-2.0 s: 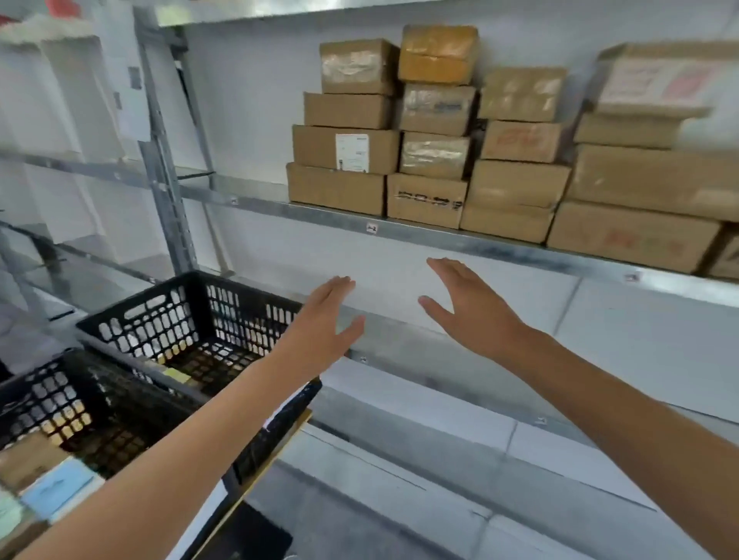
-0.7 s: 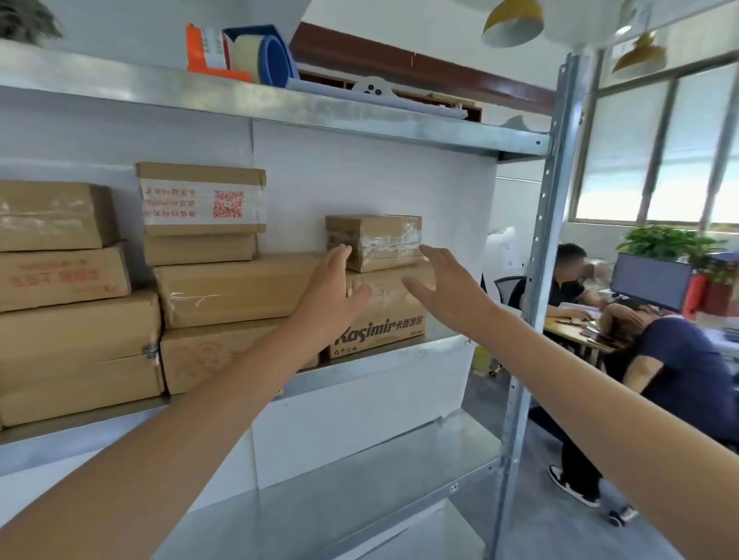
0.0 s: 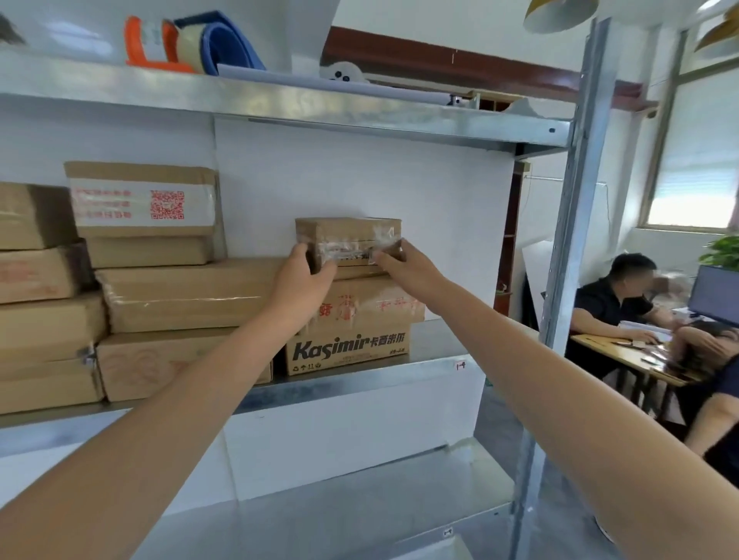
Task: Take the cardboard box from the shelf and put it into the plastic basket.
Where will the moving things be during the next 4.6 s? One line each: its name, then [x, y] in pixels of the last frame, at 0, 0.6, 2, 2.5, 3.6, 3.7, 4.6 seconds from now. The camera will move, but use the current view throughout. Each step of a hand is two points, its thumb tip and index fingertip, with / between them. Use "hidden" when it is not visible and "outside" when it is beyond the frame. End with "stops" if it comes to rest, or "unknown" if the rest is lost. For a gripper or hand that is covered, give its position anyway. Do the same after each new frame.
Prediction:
small taped cardboard box with blue note: [349, 241] [392, 248] outside outside hidden hidden hidden
left hand: [335, 259]/[324, 248] [329, 268]/[338, 276] outside outside unknown
right hand: [373, 252]/[389, 248] [458, 227]/[445, 254] outside/[237, 555] outside unknown

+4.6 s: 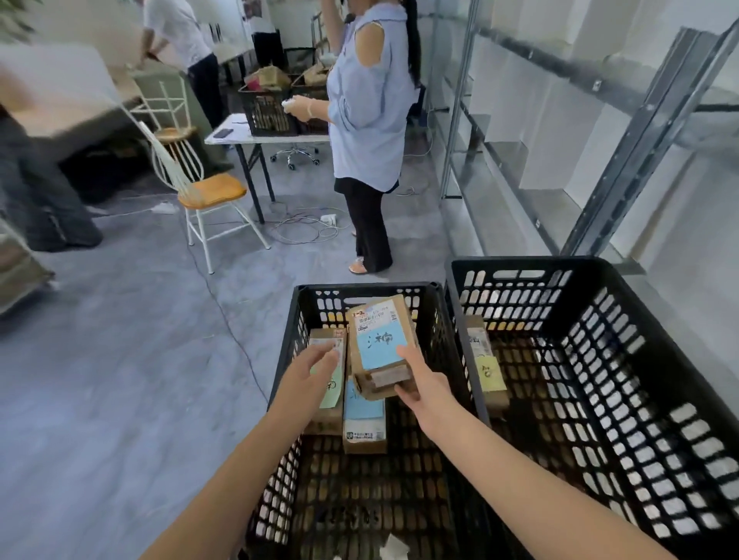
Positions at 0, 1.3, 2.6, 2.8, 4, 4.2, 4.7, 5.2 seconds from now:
small taped cardboard box with blue note: [382, 345] [409, 363] stops
left hand: [334, 351]/[345, 345] [353, 345]/[355, 327] [358, 364]/[364, 341] [368, 360]/[375, 333] unknown
right hand: [396, 350]/[399, 361] [403, 374]/[412, 387] [420, 378]/[417, 390] [408, 367]/[416, 356] unknown

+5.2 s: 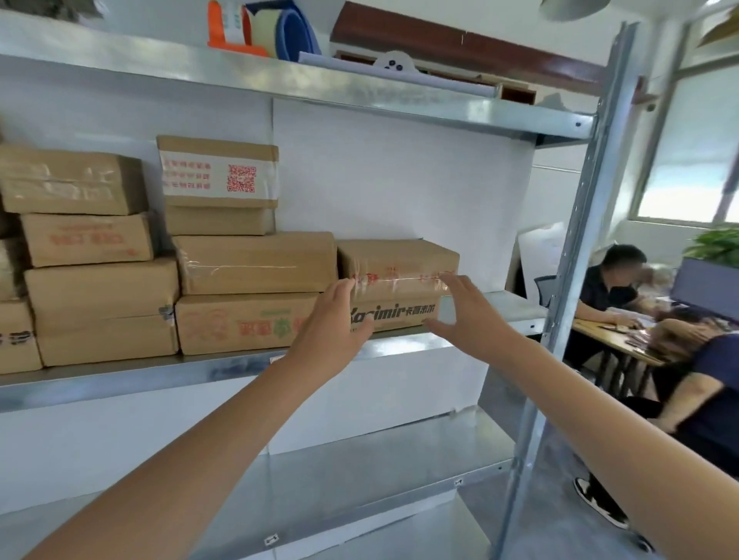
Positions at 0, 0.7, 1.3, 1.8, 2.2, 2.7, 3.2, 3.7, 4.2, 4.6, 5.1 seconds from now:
wide cardboard box with yellow note: [397, 268] [400, 269] [456, 258] [449, 353] [362, 449] outside outside hidden hidden hidden hidden
left hand: [369, 313]/[353, 277] [385, 280]/[362, 264] [411, 260]/[408, 273] [393, 373]/[376, 361] [277, 541]/[270, 523] outside outside unknown
right hand: [424, 320]/[438, 275] [449, 245]/[446, 264] [505, 248]/[504, 268] [481, 343]/[469, 347] [407, 428]/[390, 396] [280, 503]/[288, 518] outside unknown

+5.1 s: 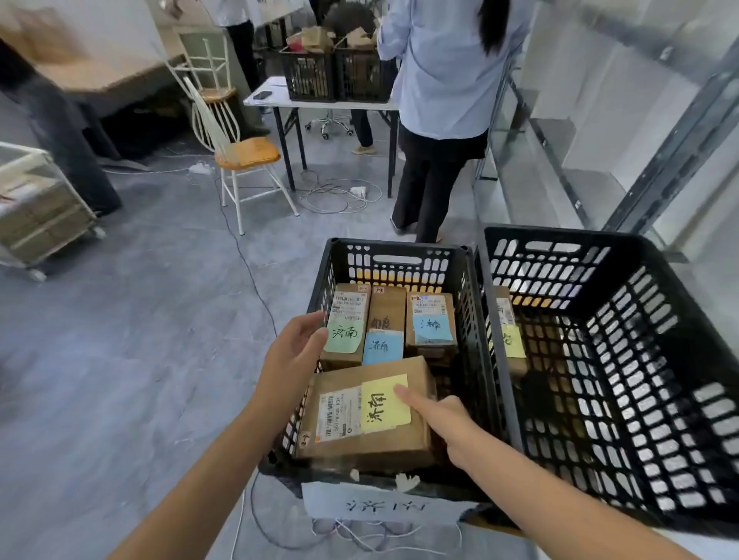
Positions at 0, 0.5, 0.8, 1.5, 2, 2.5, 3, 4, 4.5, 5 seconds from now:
wide cardboard box with yellow note: [367, 413] [360, 419] [357, 421] [355, 432] stops
left hand: [322, 331]/[325, 315] [334, 294]/[340, 284] [342, 297]/[346, 287] [378, 320]/[387, 291] [448, 339]/[469, 286] unknown
right hand: [394, 387]/[415, 405] [397, 397]/[426, 423] [391, 408]/[409, 435] [419, 351]/[436, 338] [517, 354]/[544, 313] unknown

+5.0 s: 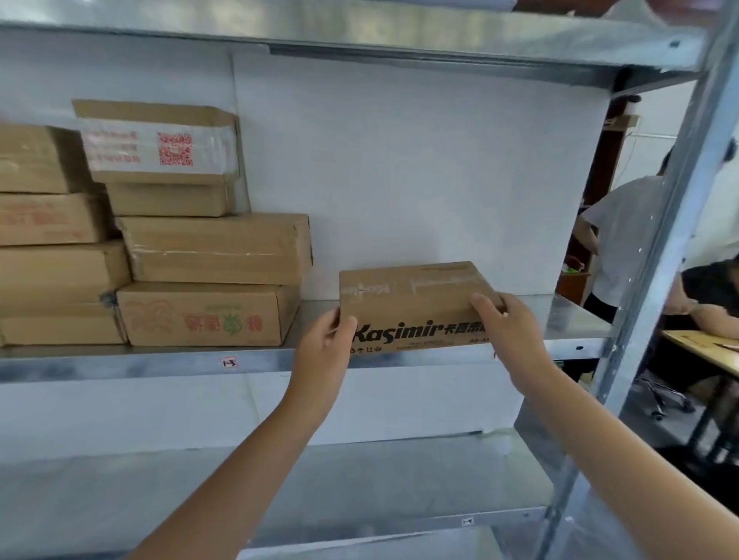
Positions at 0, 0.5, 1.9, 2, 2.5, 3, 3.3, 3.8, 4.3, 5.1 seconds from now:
Kasimir cardboard box with blue note: [416, 307] [343, 398] outside outside hidden hidden hidden hidden hidden hidden
left hand: [352, 318]/[369, 322] [242, 432]/[247, 438] outside unknown
right hand: [476, 293]/[474, 308] [414, 383]/[431, 369] outside outside outside unknown

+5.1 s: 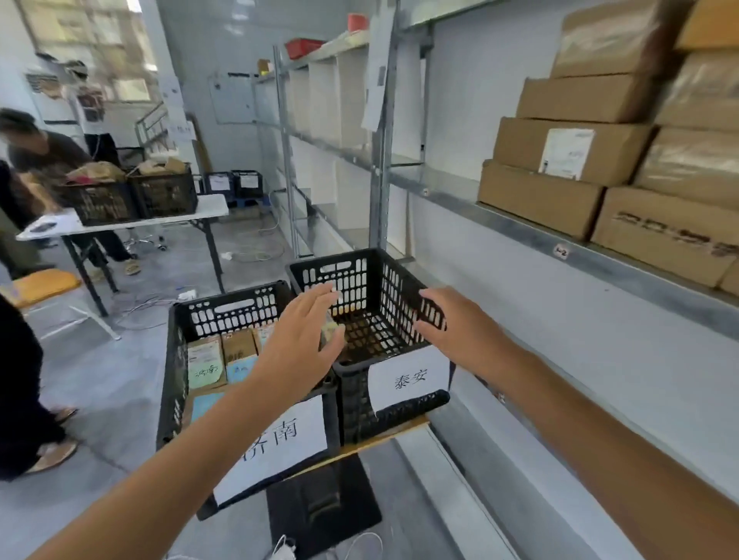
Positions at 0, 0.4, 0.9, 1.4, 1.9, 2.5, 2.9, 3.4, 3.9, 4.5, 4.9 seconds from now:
cardboard box with red QR code tape: hidden outside outside outside hidden outside outside [659, 542] [547, 492] [420, 394] [361, 334]
left hand: [343, 327]/[339, 291] [606, 401]/[604, 349] outside outside unknown
right hand: [413, 320]/[418, 290] [693, 381]/[704, 317] outside unknown

